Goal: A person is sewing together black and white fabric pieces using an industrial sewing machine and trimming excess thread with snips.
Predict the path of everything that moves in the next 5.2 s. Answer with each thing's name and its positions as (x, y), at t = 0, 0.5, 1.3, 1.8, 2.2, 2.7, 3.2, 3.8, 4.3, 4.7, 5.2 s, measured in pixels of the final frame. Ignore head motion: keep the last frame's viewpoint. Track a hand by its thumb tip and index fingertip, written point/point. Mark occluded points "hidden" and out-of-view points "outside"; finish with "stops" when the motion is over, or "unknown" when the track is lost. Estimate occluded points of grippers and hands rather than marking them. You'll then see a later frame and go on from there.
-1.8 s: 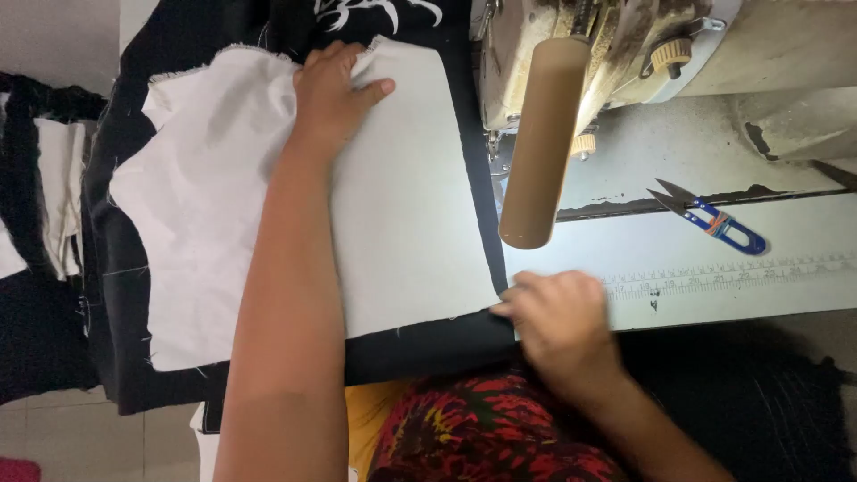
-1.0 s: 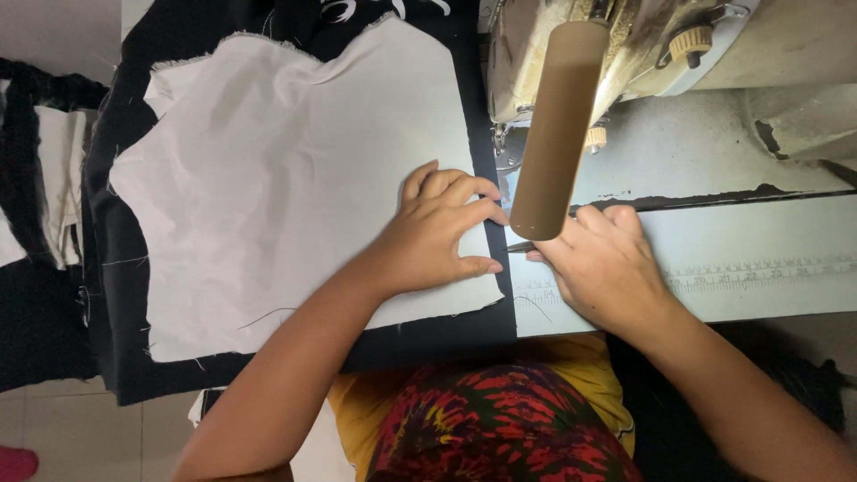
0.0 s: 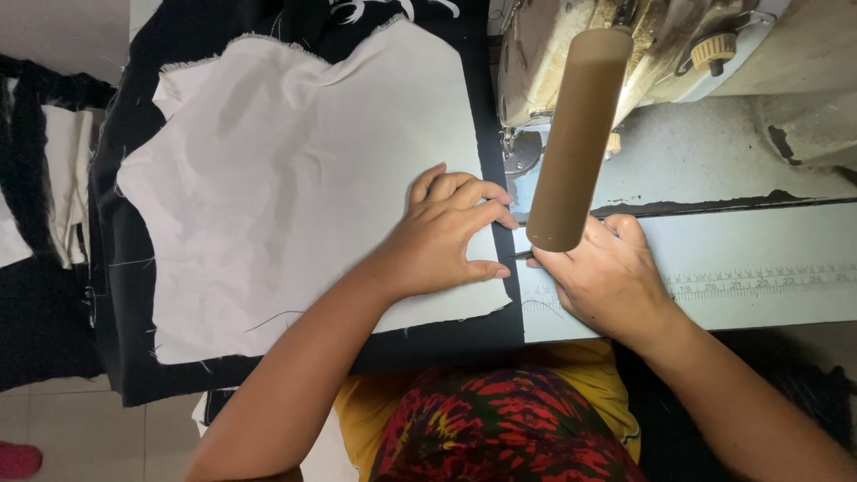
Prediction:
blue thread snips: (532, 254) (583, 234) (680, 237) (680, 237) (680, 237) (680, 237) (680, 237) (680, 237) (655, 214) (519, 179) (513, 184)
black garment panel with white lining: (315, 195) (315, 195) (330, 185) (338, 184) (313, 209) (309, 210) (313, 210) (311, 210) (313, 230) stops
left hand: (504, 273)/(505, 231) (501, 269)/(510, 225) (448, 54)/(450, 41) (452, 65)/(442, 51) (445, 111)/(425, 92) (441, 95)/(421, 67) (456, 90)/(429, 60) (476, 158)/(475, 118) (483, 211)/(488, 157) stops
right hand: (541, 243)/(535, 245) (579, 231)/(598, 242) (510, 305)/(501, 298) (514, 303)/(503, 292) (521, 333)/(497, 320) (516, 333)/(497, 321) (513, 333)/(494, 324) (511, 335)/(490, 326) (685, 225)/(662, 212) (536, 193)/(538, 193) (539, 192)/(533, 197)

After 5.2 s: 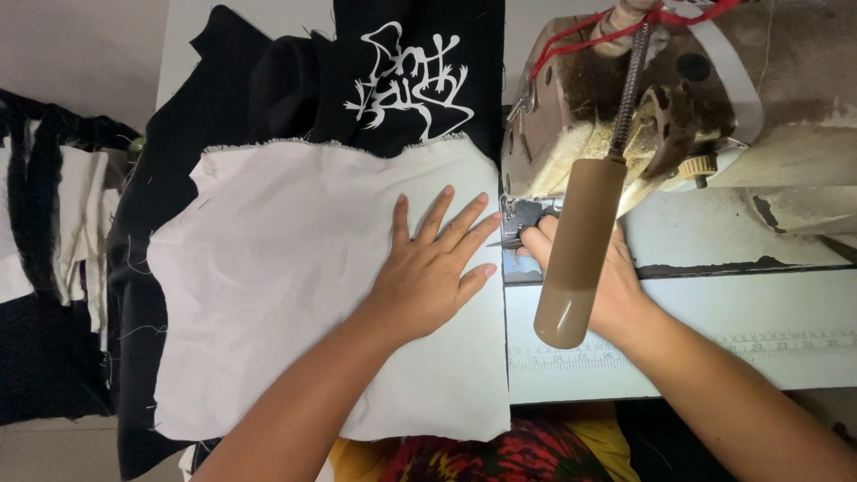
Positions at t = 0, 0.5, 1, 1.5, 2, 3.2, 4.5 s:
blue thread snips: (517, 242) (516, 244) (518, 245) (631, 223) stops
black garment panel with white lining: (325, 278) (325, 278) (325, 278) (326, 284) (324, 284) (346, 258) (331, 200)
right hand: (541, 250)/(535, 253) (550, 254)/(535, 251) (555, 247)/(543, 252) (484, 320)/(485, 271) (487, 315)/(489, 274) (541, 273)/(524, 249) (540, 317)/(505, 292)

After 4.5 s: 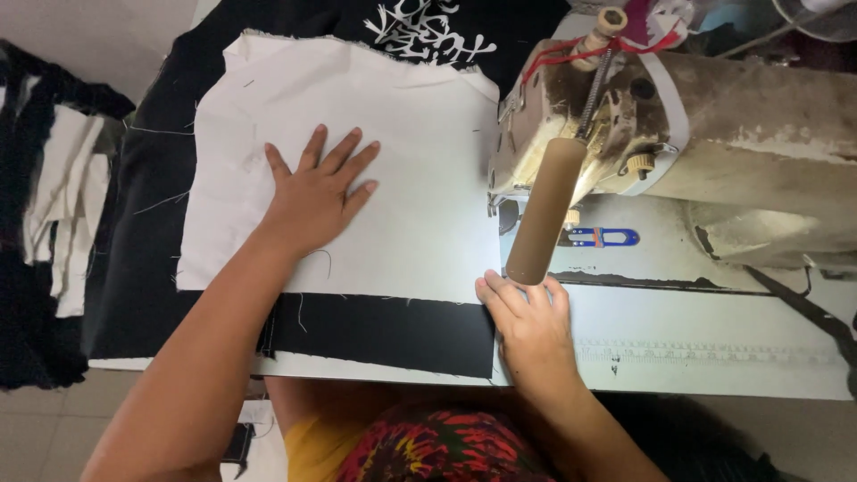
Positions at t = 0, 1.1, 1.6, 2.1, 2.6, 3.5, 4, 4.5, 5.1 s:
blue thread snips: (593, 237) (582, 234) (534, 246) (535, 255) (540, 262) (542, 264) (569, 264) (601, 255) (601, 255)
black garment panel with white lining: (335, 181) (346, 168) (350, 166) (351, 165) (350, 165) (349, 166) (348, 168) (341, 167) (341, 160)
left hand: (372, 182)/(376, 145) (487, 311)/(478, 269) (483, 287)/(473, 294) (484, 288)/(479, 289) (480, 289)/(479, 291) (480, 290)/(478, 291) (504, 329)/(487, 294) (440, 265)/(448, 235) (462, 263)/(480, 256)
right hand: (510, 311)/(481, 284) (598, 242)/(591, 237) (528, 256)/(534, 262) (539, 262)/(539, 279) (545, 266)/(539, 278) (546, 269)/(542, 283) (559, 259)/(569, 254) (546, 274)/(513, 278) (547, 255)/(502, 256)

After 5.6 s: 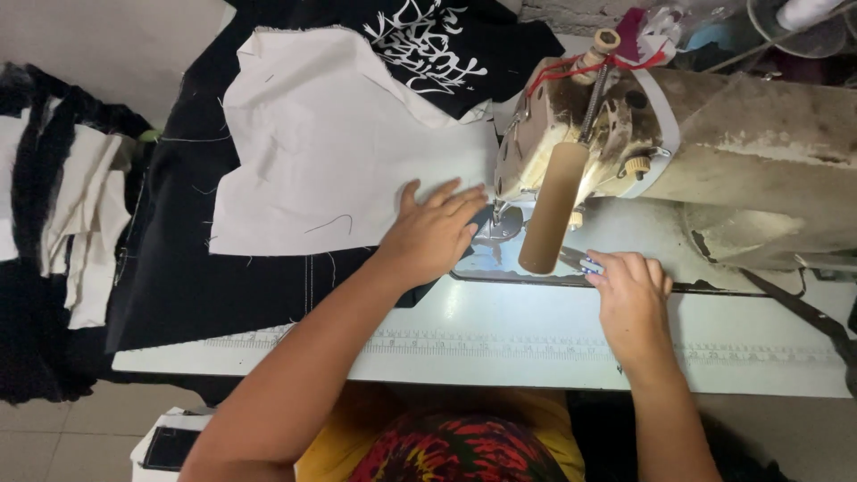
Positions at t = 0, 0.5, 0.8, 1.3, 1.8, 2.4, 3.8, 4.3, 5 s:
blue thread snips: (587, 265) (523, 265) (504, 235) (673, 259) (679, 290) (682, 315) stops
black garment panel with white lining: (335, 158) (340, 196) (343, 209) (330, 198) (323, 208) (378, 284) (219, 423) outside (519, 413)
left hand: (472, 225)/(483, 206) (480, 234)/(448, 225) (470, 271)/(450, 257) (216, 157)/(207, 138) (249, 163)/(231, 105) (262, 403)/(264, 380) outside unknown
right hand: (591, 276)/(593, 258) (520, 278)/(543, 284) (495, 238)/(512, 262) (671, 271)/(688, 290) (671, 278)/(693, 268) (479, 266)/(456, 248) (321, 463)/(315, 452) (498, 357)/(484, 360) (608, 311)/(626, 319)

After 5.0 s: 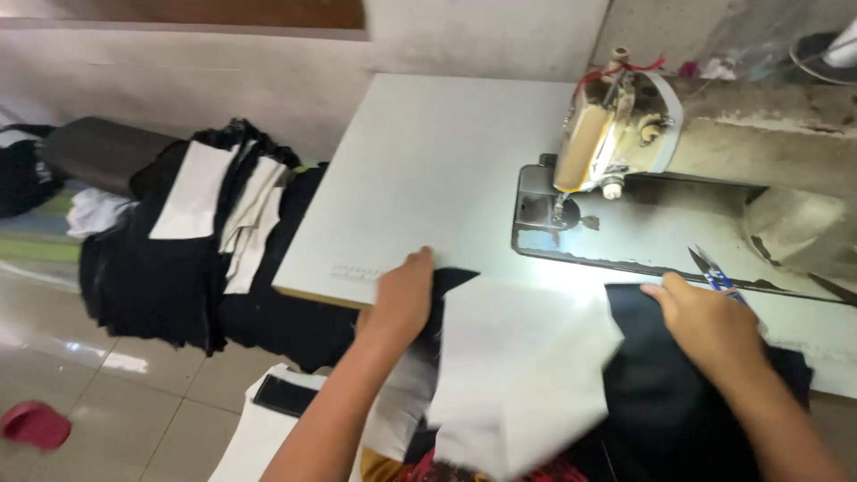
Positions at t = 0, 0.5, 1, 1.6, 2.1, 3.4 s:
black garment panel with white lining: (562, 368) (592, 315) (604, 309) (599, 306) (594, 304) (603, 312)
left hand: (416, 280)/(425, 248) (511, 217)/(499, 213) (516, 239)/(508, 223) (522, 227)/(509, 189) (519, 225)/(513, 202) (543, 280)/(540, 240)
right hand: (654, 293)/(674, 305) (595, 263)/(598, 265) (641, 245)/(654, 250) (624, 250)/(640, 244) (620, 249)/(645, 257) (658, 269)/(683, 274)

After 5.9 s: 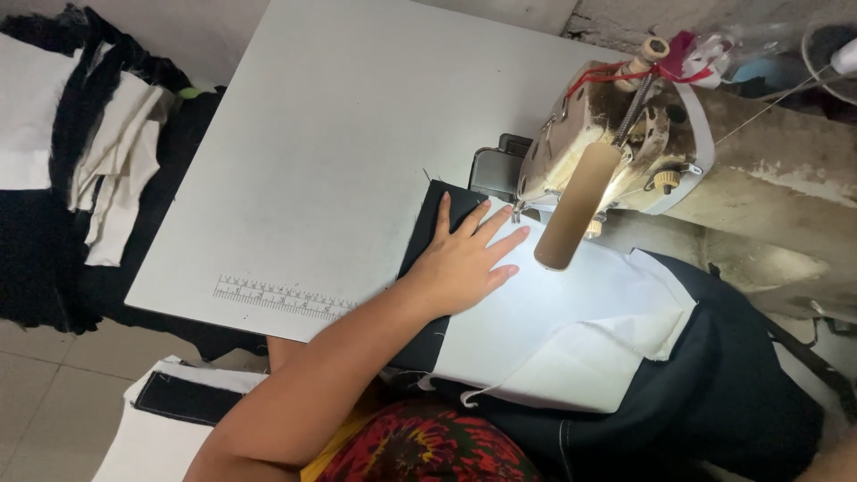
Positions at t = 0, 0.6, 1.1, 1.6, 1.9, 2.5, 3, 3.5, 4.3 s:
black garment panel with white lining: (569, 328) (577, 315) (545, 333) (349, 252) (363, 255) (351, 260) (357, 257) (352, 257) (348, 251)
left hand: (514, 269)/(524, 235) (348, 384)/(348, 338) (339, 342)/(339, 307) (355, 213)/(356, 170) (296, 202)/(317, 186) (474, 251)/(495, 233) (506, 295)/(517, 269) stops

